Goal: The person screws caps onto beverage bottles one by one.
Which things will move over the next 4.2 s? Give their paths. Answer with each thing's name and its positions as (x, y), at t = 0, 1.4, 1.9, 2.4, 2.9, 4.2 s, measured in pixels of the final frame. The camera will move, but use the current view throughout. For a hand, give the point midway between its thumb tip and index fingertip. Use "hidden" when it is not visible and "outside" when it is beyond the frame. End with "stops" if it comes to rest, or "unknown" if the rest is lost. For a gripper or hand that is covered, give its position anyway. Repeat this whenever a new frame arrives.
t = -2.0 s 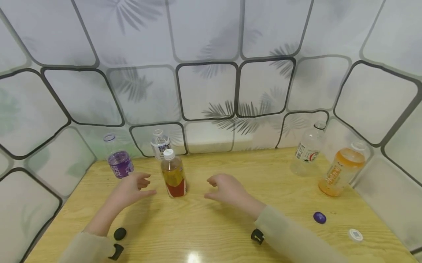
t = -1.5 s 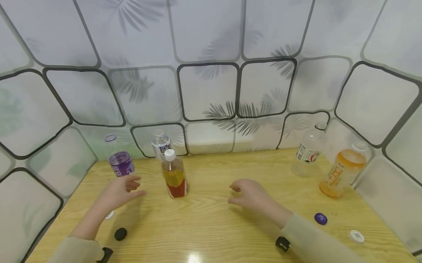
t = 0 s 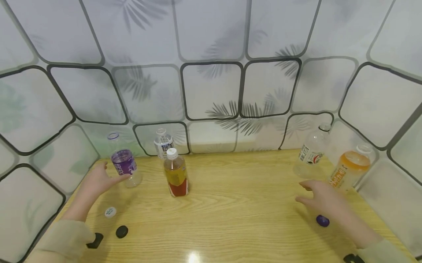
clear bottle with purple label: (124, 161) (124, 161) (124, 161) (124, 161) (124, 162) (135, 171)
left hand: (117, 168) (121, 154) (122, 154) (122, 154) (123, 154) (135, 163)
right hand: (297, 190) (317, 223) (317, 225) stops

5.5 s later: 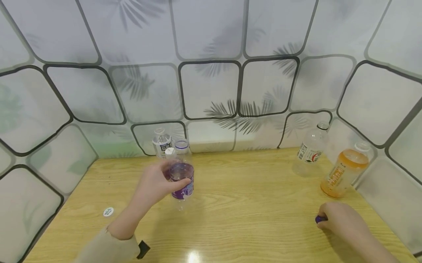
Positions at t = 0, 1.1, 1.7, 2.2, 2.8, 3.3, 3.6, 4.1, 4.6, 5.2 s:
clear bottle with purple label: (181, 178) (214, 192) (220, 193) stops
purple bottle cap: (320, 219) (321, 219) (320, 218) (320, 219) (320, 219) (320, 218) (309, 208) (279, 169) (253, 157) (231, 158)
left hand: (186, 171) (217, 189) (223, 190) (224, 191) (225, 192) stops
right hand: (317, 224) (318, 224) (317, 224) (317, 224) (317, 224) (317, 223) (307, 211) (275, 176) (250, 163) (230, 163)

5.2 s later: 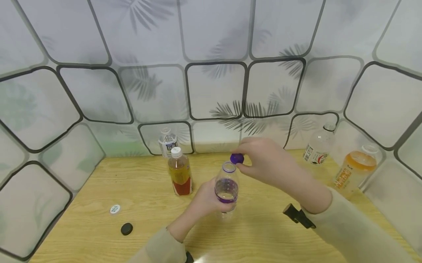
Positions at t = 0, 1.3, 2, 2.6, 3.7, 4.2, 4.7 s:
purple bottle cap: (237, 158) (229, 164) stops
right hand: (235, 163) (227, 166) stops

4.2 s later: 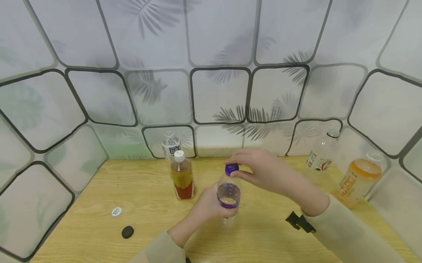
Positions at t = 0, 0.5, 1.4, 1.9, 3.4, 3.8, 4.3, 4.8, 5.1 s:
left hand: (235, 197) (235, 196) (234, 197) (234, 196) (235, 200) (236, 199) (235, 198) (229, 202) (227, 204)
right hand: (228, 170) (229, 172) (225, 171) (224, 169) (233, 196) stops

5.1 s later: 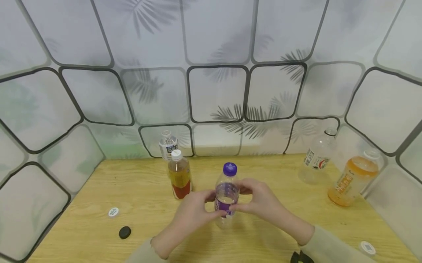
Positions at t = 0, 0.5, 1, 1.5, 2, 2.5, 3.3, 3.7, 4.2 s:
clear bottle with purple label: (226, 198) (224, 196) (218, 185) (212, 174) (208, 171) (205, 172) stops
purple bottle cap: (230, 169) (228, 168) (221, 157) (215, 147) (209, 145) (207, 146) (202, 144) stops
left hand: (225, 203) (220, 201) (212, 192) (205, 182) (200, 179) (198, 180) stops
right hand: (230, 197) (228, 195) (221, 184) (214, 173) (210, 170) (207, 170) (205, 169) stops

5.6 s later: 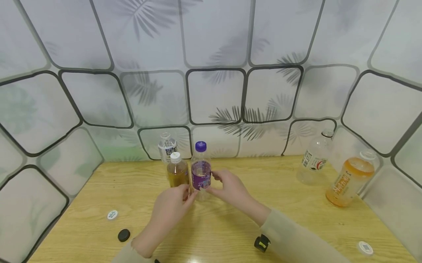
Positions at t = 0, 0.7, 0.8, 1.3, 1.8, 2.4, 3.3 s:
left hand: (194, 195) (180, 202) (178, 202) (168, 200) (160, 197) (154, 188) (157, 168)
right hand: (209, 181) (224, 200) (226, 201) (244, 209) (256, 217) (273, 221) (307, 226)

